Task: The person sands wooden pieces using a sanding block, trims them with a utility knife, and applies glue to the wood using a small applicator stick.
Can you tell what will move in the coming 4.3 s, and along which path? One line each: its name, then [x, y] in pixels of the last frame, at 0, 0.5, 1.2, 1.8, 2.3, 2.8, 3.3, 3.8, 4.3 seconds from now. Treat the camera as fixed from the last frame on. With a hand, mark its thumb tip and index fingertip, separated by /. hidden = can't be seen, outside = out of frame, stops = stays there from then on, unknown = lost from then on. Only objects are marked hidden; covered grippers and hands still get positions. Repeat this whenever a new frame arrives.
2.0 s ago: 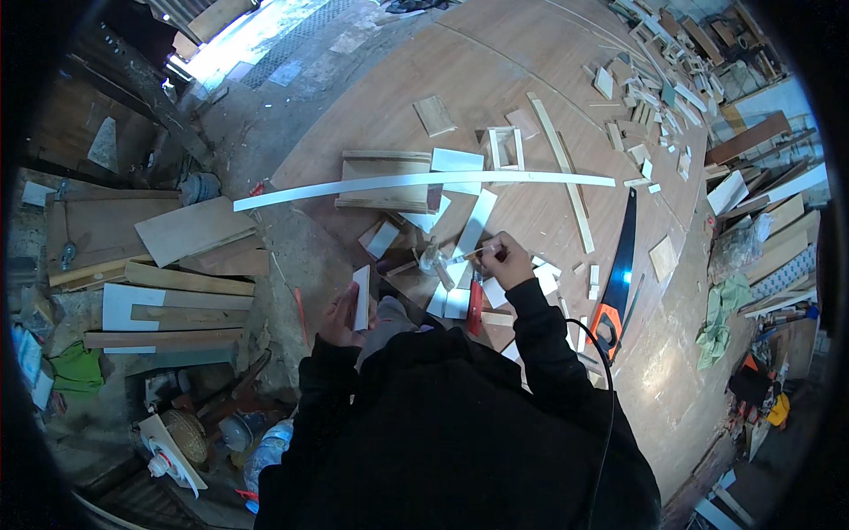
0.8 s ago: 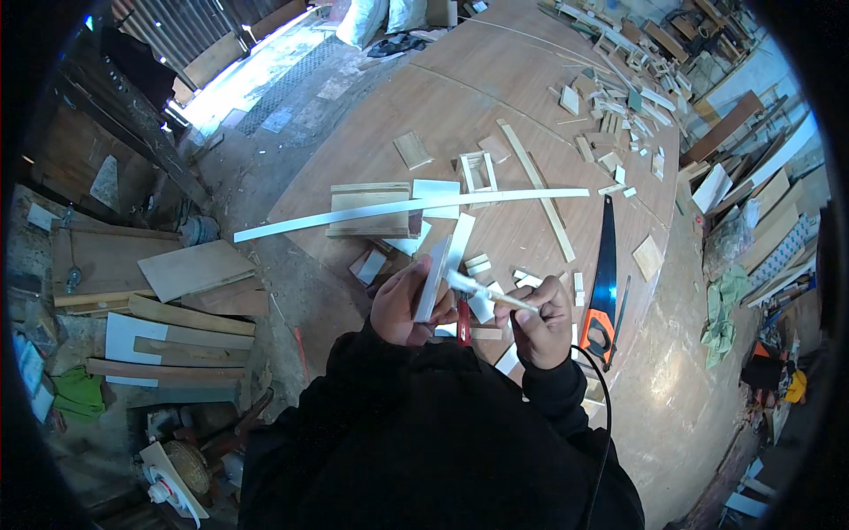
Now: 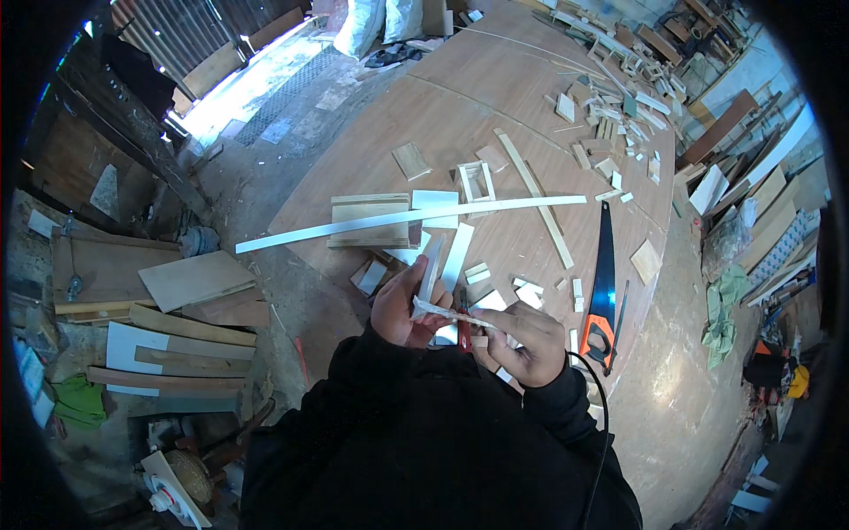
small white rectangular wooden board: [430, 276] [432, 286] [436, 290] [440, 293] [438, 287] [437, 283] [445, 289] [440, 284] [433, 284]
glue applicator stick with white tip: [460, 315] [484, 288] [490, 287] [482, 296] [494, 267] [497, 286] [506, 252] [476, 329] [485, 315]
left hand: [415, 254]/[426, 293] [420, 260]/[431, 291] [424, 263]/[433, 295] [433, 261]/[438, 295] [432, 256]/[428, 295] [422, 252]/[440, 275] [428, 260]/[445, 277] [428, 254]/[440, 284] [420, 254]/[432, 285]
right hand: [492, 331]/[483, 308] [506, 315]/[498, 291] [516, 309]/[509, 285] [510, 321]/[500, 299] [521, 297]/[519, 275] [508, 317]/[510, 292] [529, 280]/[529, 259] [499, 337]/[487, 317] [510, 322]/[493, 311]

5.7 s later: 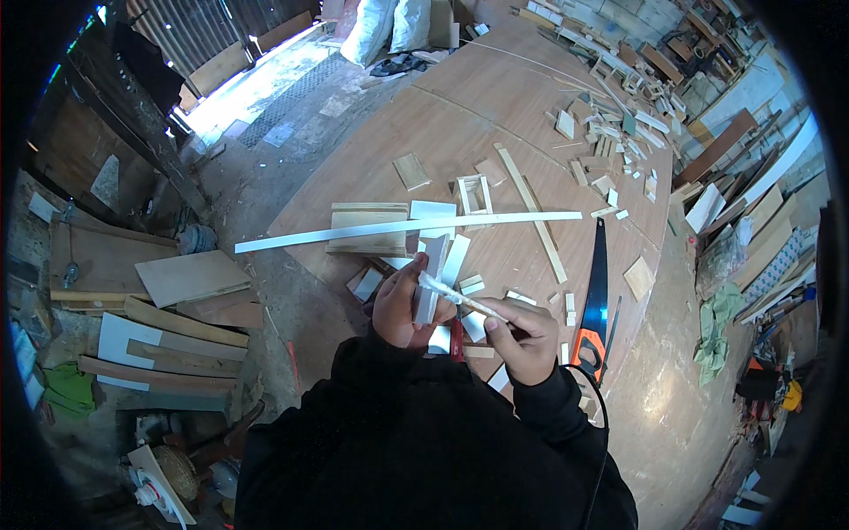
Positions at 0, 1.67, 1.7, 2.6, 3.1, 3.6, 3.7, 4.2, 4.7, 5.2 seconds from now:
small white rectangular wooden board: [431, 281] [435, 282] [437, 282] [448, 277] [456, 287] stops
glue applicator stick with white tip: [463, 299] [505, 312] [506, 306] [528, 292] [525, 287] [501, 301] [497, 316] [502, 314] [482, 318] [496, 287]
left hand: [413, 256]/[433, 281] [418, 255]/[434, 259] [419, 256]/[435, 260] [432, 255]/[442, 260] [447, 264]/[451, 271] [432, 260]/[449, 266] [429, 256]/[447, 263] [432, 258]/[452, 279] [435, 255]/[448, 281] [432, 253]/[442, 284]
right hand: [486, 320]/[477, 296] [523, 314]/[509, 306] [528, 311]/[514, 304] [543, 297]/[524, 298] [552, 281]/[532, 284] [518, 312]/[510, 293] [514, 325]/[509, 304] [520, 318]/[522, 298] [511, 325]/[498, 312] [512, 300]/[507, 286]

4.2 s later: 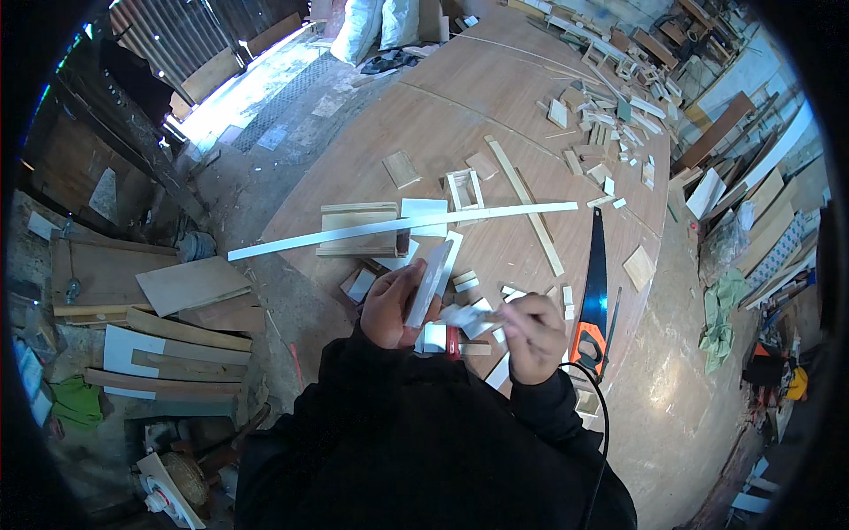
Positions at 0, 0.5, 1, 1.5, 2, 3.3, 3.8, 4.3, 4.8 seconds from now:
small white rectangular wooden board: [428, 284] [432, 287] [431, 289] [434, 297] [435, 297] [407, 309] [376, 297] [331, 256] [321, 246]
glue applicator stick with white tip: [484, 315] [464, 320] [478, 287] [501, 266] [490, 298] [449, 312] [446, 277] [420, 248] [391, 237]
left hand: [411, 261]/[433, 281] [414, 257]/[429, 282] [411, 255]/[423, 286] [417, 266]/[430, 295] [420, 262]/[438, 294] [400, 286]/[423, 295] [365, 268]/[392, 278] [316, 232]/[336, 241] [311, 224]/[323, 233]
right hand: [504, 319]/[504, 299] [494, 326]/[481, 313] [495, 300]/[490, 286] [519, 283]/[515, 272] [514, 296]/[506, 287] [464, 325]/[457, 314] [459, 291]/[453, 286] [435, 266]/[428, 255] [388, 267]/[384, 254]

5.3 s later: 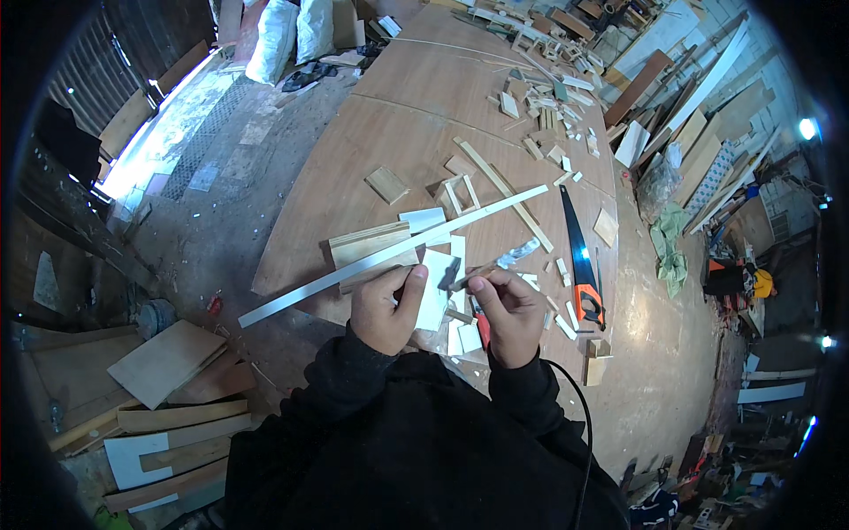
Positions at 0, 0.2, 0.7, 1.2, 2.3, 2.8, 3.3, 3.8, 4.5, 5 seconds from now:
small white rectangular wooden board: [432, 289] [433, 289] [429, 286] [433, 289] [427, 280] [396, 272] [404, 291] [384, 270] [410, 285] [406, 279]
glue applicator stick with white tip: [496, 264] [481, 260] [514, 262] [503, 266] [474, 289] [483, 319] [470, 278] [451, 311] [461, 267] [449, 280]
left hand: [423, 271]/[421, 280] [425, 270]/[424, 280] [414, 265]/[415, 273] [419, 264]/[425, 280] [409, 259]/[417, 262] [377, 252]/[389, 257] [384, 270]/[397, 273] [357, 251]/[378, 253] [391, 264]/[416, 263] [381, 257]/[407, 259]
right hand: [474, 284]/[471, 276] [461, 284]/[464, 274] [490, 283]/[487, 274] [481, 274]/[482, 257] [452, 297]/[453, 286] [459, 329]/[460, 318] [455, 288]/[447, 279] [436, 328]/[428, 322] [458, 271]/[451, 284] [443, 287]/[432, 284]

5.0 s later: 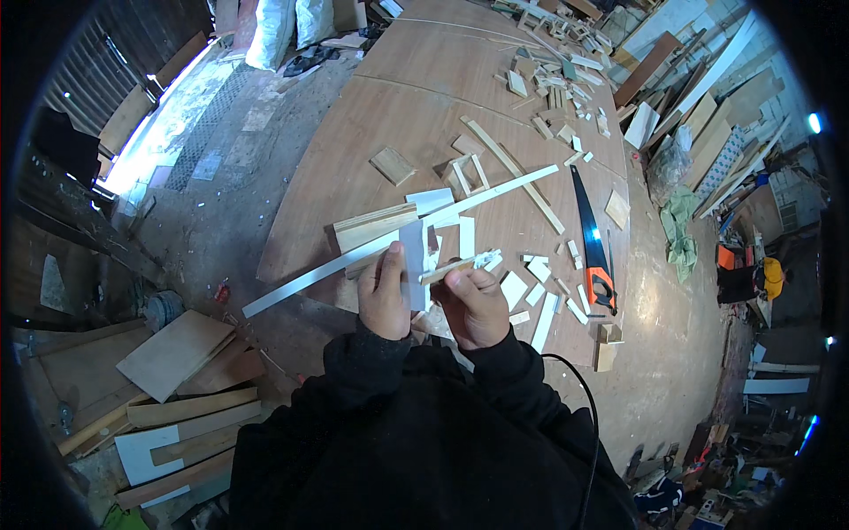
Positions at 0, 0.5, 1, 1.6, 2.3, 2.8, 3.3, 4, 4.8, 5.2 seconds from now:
small white rectangular wooden board: [414, 265] [398, 259] [327, 275] [323, 293] [336, 335] [360, 355] [379, 359] [381, 393] [383, 398] [383, 401]
glue applicator stick with white tip: [460, 266] [470, 263] [463, 241] [497, 266] [473, 287] [481, 290] [499, 277] [476, 291] [458, 266] [450, 267]
left hand: [388, 243]/[415, 244] [369, 236]/[391, 258] [305, 270]/[323, 263] [298, 284]/[313, 284] [321, 335]/[327, 326] [344, 355]/[353, 347] [360, 357]/[371, 354] [365, 396]/[371, 389] [366, 404]/[377, 397] [367, 407]/[377, 399]
right hand: [453, 273]/[442, 270] [463, 272]/[453, 272] [455, 257]/[462, 258] [488, 276]/[485, 275] [464, 295]/[463, 294] [471, 296]/[469, 291] [492, 279]/[489, 285] [467, 294]/[464, 285] [456, 278]/[453, 277] [452, 279]/[445, 278]

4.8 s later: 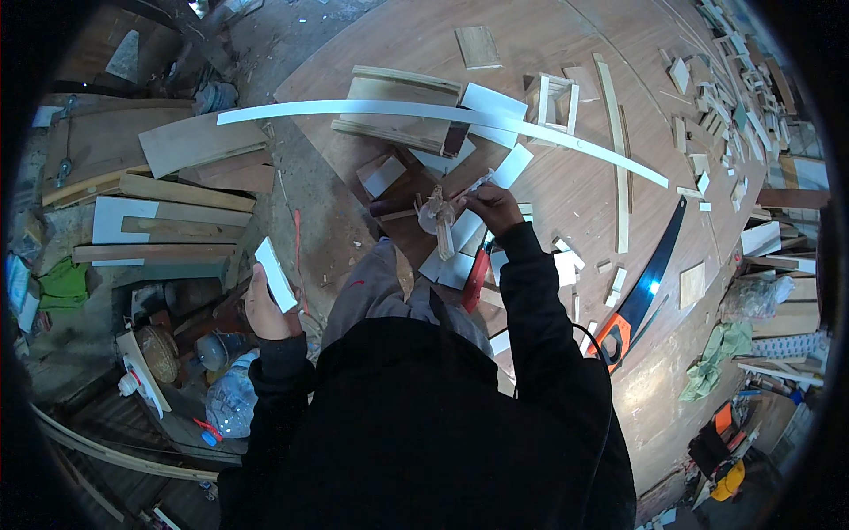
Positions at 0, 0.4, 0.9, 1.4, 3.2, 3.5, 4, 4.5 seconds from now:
small white rectangular wooden board: [275, 273] [276, 276] [277, 272] [281, 260] [279, 175] [298, 171] [344, 179] [361, 173]
glue applicator stick with white tip: [470, 189] [459, 184] [461, 182] [497, 165] [456, 220] [447, 210] [463, 214] [486, 238]
left hand: [253, 267]/[271, 268] [256, 271]/[273, 269] [256, 266]/[272, 263] [258, 252]/[277, 253] [262, 160]/[283, 164] [284, 151]/[301, 158] [332, 169]/[339, 175] [355, 164]/[357, 170]
right hand: [462, 202]/[460, 200] [456, 200]/[450, 195] [460, 198]/[457, 192] [487, 179]/[488, 186] [463, 238]/[487, 225] [493, 243]/[525, 226] [471, 223]/[487, 211] [507, 250]/[516, 250]

